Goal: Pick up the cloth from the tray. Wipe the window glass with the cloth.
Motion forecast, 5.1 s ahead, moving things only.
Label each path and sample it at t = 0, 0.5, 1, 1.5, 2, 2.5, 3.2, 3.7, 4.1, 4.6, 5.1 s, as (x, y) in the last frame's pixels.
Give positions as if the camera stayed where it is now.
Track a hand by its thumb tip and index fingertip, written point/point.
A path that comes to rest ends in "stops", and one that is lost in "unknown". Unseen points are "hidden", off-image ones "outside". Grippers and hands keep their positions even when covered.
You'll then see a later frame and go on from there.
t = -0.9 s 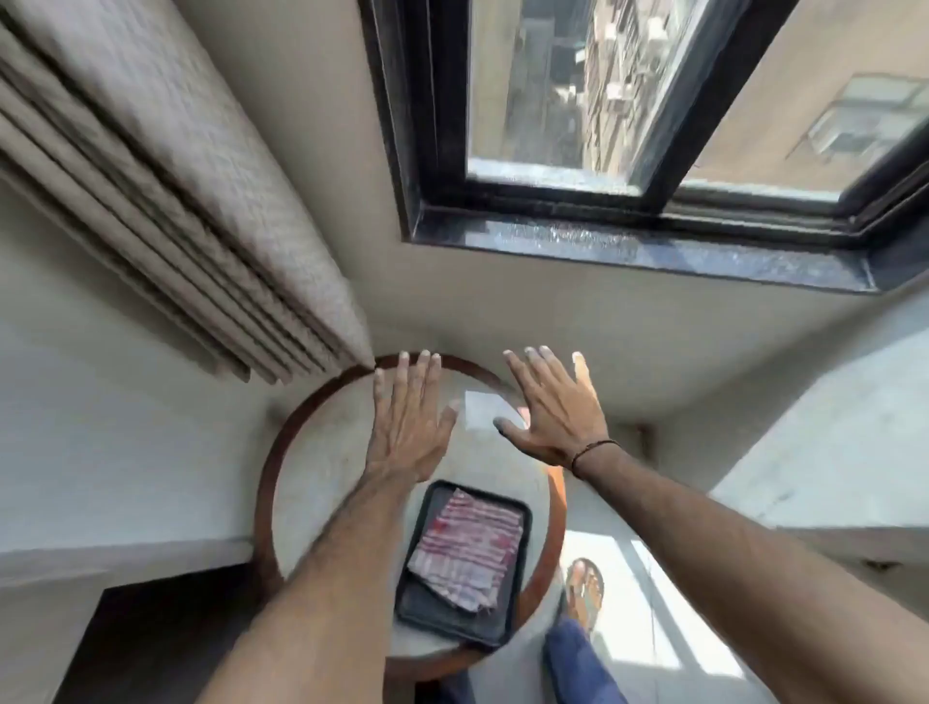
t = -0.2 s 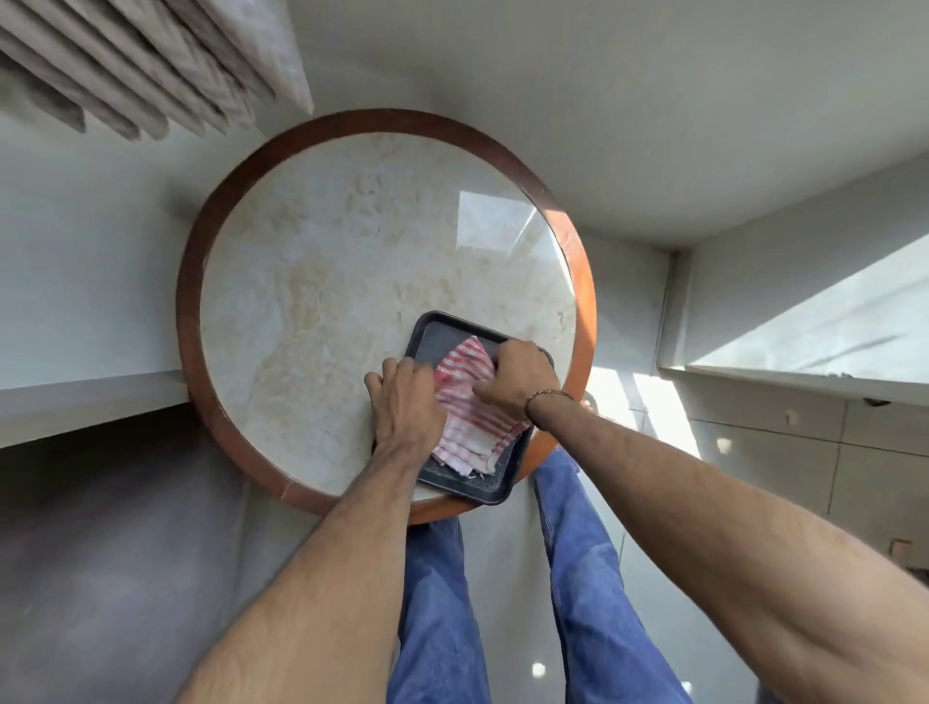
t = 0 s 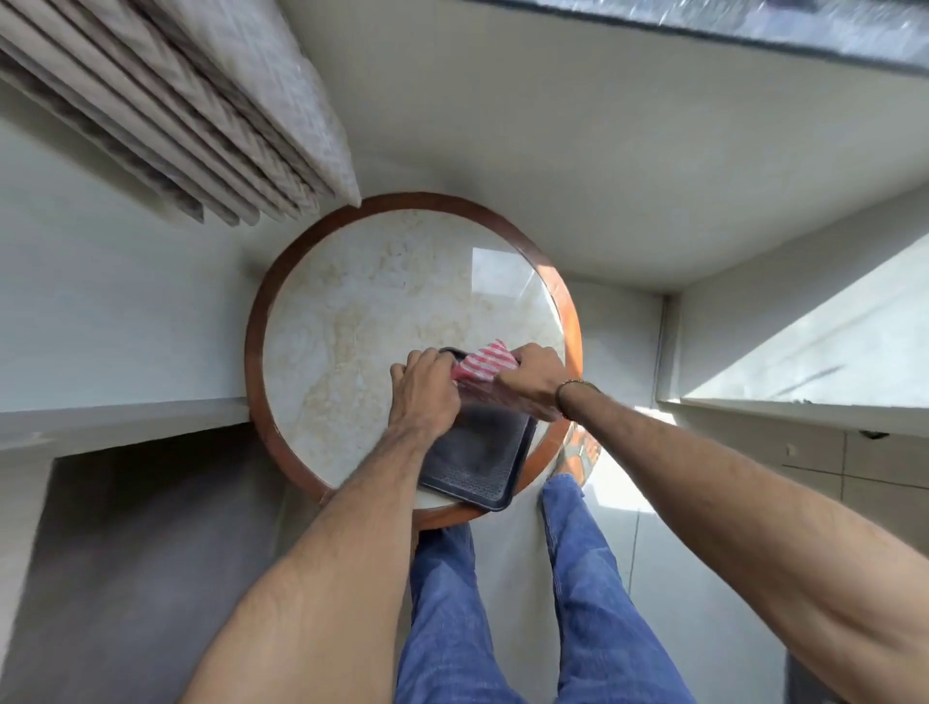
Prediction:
left hand: (444, 373)/(454, 365) outside unknown
right hand: (507, 373)/(522, 380) outside unknown

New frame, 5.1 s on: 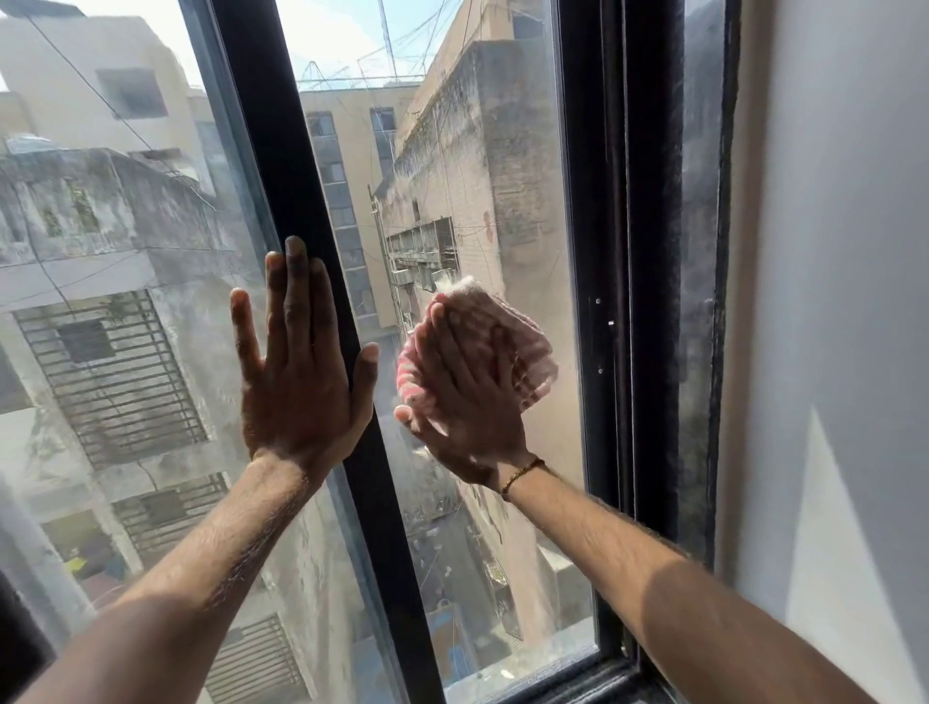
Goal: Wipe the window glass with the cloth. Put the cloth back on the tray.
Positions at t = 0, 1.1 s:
red and white striped cloth: (475, 357) outside
left hand: (366, 338)/(309, 262) outside
right hand: (404, 399)/(424, 327) outside

